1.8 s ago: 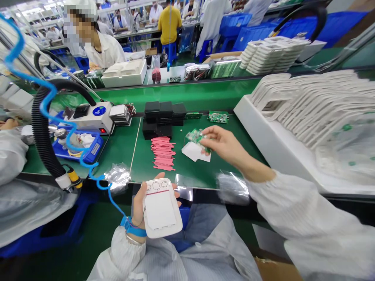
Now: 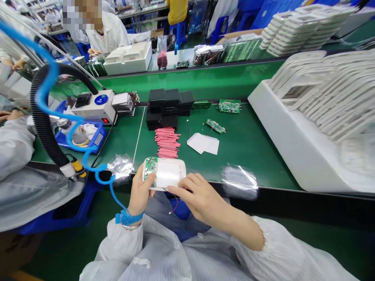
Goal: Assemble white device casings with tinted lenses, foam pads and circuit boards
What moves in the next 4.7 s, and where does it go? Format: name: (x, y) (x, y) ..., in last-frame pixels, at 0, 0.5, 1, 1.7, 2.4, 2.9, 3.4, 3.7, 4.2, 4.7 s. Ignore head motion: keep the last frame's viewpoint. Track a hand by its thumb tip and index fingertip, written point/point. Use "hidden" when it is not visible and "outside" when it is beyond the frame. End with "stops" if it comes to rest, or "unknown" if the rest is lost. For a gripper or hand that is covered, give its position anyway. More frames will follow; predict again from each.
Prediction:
white device casing with display: (164, 174) (166, 171) (173, 180) (174, 180) (177, 185) (198, 251) (162, 176) (157, 172) (160, 174) (180, 185)
green circuit board: (151, 171) (155, 172) (161, 176) (161, 176) (164, 181) (179, 213) hidden hidden hidden hidden
clear protective film: (188, 178) (188, 178) (188, 178) (188, 178) (188, 178) (188, 178) (188, 178) (186, 180) (191, 189) (199, 182)
left hand: (157, 171)/(154, 162) (160, 176)/(148, 161) (166, 177)/(164, 170) (165, 177)/(154, 161) (168, 182)/(158, 165) (175, 209)/(187, 203) (161, 186)/(161, 179) (156, 182)/(156, 176) (158, 183)/(158, 178) (173, 194)/(174, 187)
right hand: (183, 192)/(170, 192) (171, 183)/(174, 184) (173, 181)/(173, 189) (174, 185)/(174, 193) (172, 190)/(173, 199) (186, 209)/(179, 212) (191, 198)/(191, 194) (195, 193)/(193, 190) (199, 198)/(206, 203) (195, 174)/(200, 169)

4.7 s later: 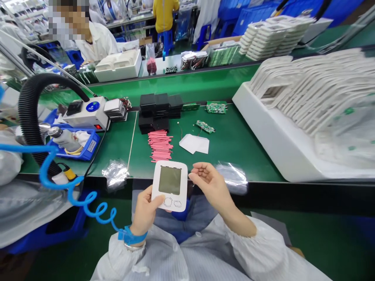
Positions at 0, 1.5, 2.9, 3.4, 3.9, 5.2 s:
white device casing with display: (170, 186) (172, 187) (184, 75) (175, 71) stops
clear protective film: (189, 181) (174, 180) hidden hidden hidden hidden
dark tinted lens: hidden hidden hidden (175, 101) (171, 99) (172, 194)
right hand: (187, 174)/(192, 169) (185, 168)/(188, 174) (190, 75)/(191, 76) (174, 110)/(169, 98) (178, 102)/(175, 103) (180, 178)/(180, 185)

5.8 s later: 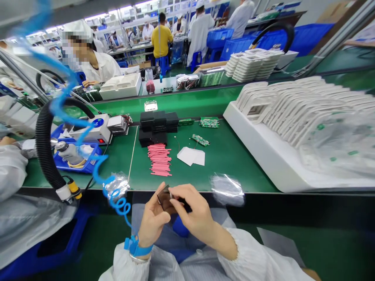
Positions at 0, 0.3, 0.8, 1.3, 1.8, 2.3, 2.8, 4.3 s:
dark tinted lens: (168, 201) (142, 191) (171, 206) (174, 202) (173, 201) (172, 203) (172, 207) (168, 201)
clear protective film: (172, 197) (175, 202) (179, 194) (182, 188) stops
left hand: (173, 217)/(166, 185) (152, 194)/(138, 174) (183, 217)/(168, 183) (164, 191)/(167, 190) (163, 191)/(166, 189) (163, 191)/(166, 189) (161, 192)/(166, 191) (158, 194)/(160, 194)
right hand: (174, 196)/(170, 193) (183, 187)/(193, 190) (175, 217)/(164, 190) (181, 217)/(159, 194) (179, 215)/(158, 190) (172, 216)/(157, 192) (169, 220)/(157, 195) (170, 212)/(162, 187)

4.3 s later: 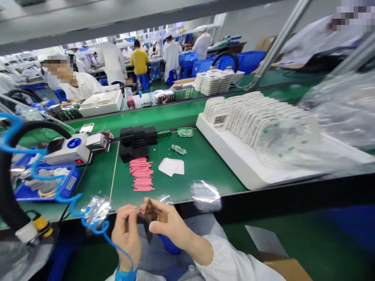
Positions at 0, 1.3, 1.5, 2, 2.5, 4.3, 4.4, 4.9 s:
dark tinted lens: (149, 219) (134, 193) (134, 194) (134, 196) (85, 219) (166, 235) (159, 237) (145, 199)
stack of white casing frames: (216, 112) (216, 112) (222, 111) (229, 89) (106, 182) (102, 178) stops
white casing frame: hidden hidden hidden hidden hidden hidden (126, 210) (140, 198)
left hand: (141, 212)/(144, 211) (146, 189)/(129, 180) (146, 190)/(128, 181) (145, 191)/(128, 182) (94, 212)/(87, 205) unknown
right hand: (151, 231)/(144, 204) (221, 113)/(219, 90) (219, 115)/(219, 101) (227, 100)/(231, 87) (104, 176)/(109, 178) (172, 215)/(147, 227) (166, 224)/(145, 224) (139, 204)/(149, 185)

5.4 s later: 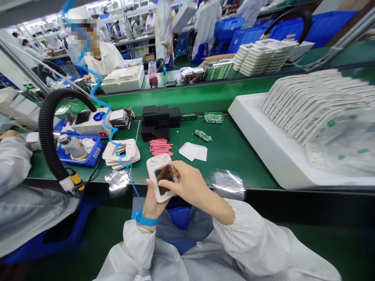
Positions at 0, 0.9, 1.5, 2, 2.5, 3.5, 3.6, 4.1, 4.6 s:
dark tinted lens: (165, 179) (151, 176) (163, 182) (166, 182) (155, 177) (103, 213) (90, 219) (50, 243) (84, 224)
white casing frame: (162, 177) (148, 175) (162, 182) (165, 182) (155, 178) (101, 213) (88, 218) (47, 243) (83, 223)
white pad with thin wire: (188, 151) (170, 177) (178, 198) (179, 197) (168, 193) (133, 209) (134, 204) (91, 205) (115, 230)
left hand: (147, 176)/(169, 168) (162, 183)/(156, 165) (171, 196)/(177, 181) (171, 195)/(178, 179) (159, 191)/(169, 178) (98, 227)/(114, 201) (83, 224)/(102, 201) (20, 272)/(53, 228) (63, 237)/(92, 209)
right hand: (161, 179)/(168, 169) (173, 186)/(179, 174) (168, 220)/(163, 180) (168, 222)/(170, 183) (203, 181)/(203, 189) (139, 198)/(120, 214) (138, 195)/(122, 209) (97, 197)/(84, 209) (118, 216)/(103, 236)

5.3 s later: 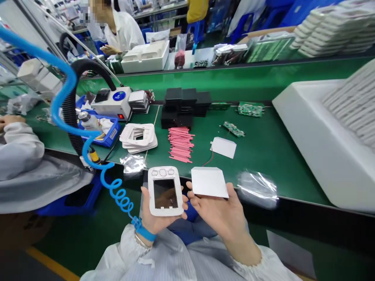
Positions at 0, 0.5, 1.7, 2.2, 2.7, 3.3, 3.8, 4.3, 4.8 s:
white casing frame: (165, 190) (178, 190) (166, 193) (167, 198) (170, 197) (175, 201) (177, 206) (177, 208) (175, 205)
white pad with thin wire: (209, 183) (177, 189) (167, 196) (167, 201) (170, 200) (176, 204) (177, 210) (178, 212) (175, 208)
pink foam strip: hidden hidden hidden (178, 152) (176, 169) (172, 188) (177, 190) (178, 191) (173, 187)
left hand: (143, 185)/(182, 189) (160, 180)/(186, 182) (145, 176)/(169, 166) (147, 176)/(166, 167) (152, 174)/(170, 166) (160, 175)/(177, 173) (175, 192)/(179, 174) (173, 191)/(179, 171) (165, 180)/(177, 171)
right hand: (226, 179)/(198, 179) (182, 207)/(178, 186) (198, 154)/(191, 151) (180, 154)/(180, 155) (179, 165)/(180, 170) (178, 185)/(179, 193) (188, 182)/(181, 177) (189, 181)/(190, 170) (236, 130)/(242, 134)

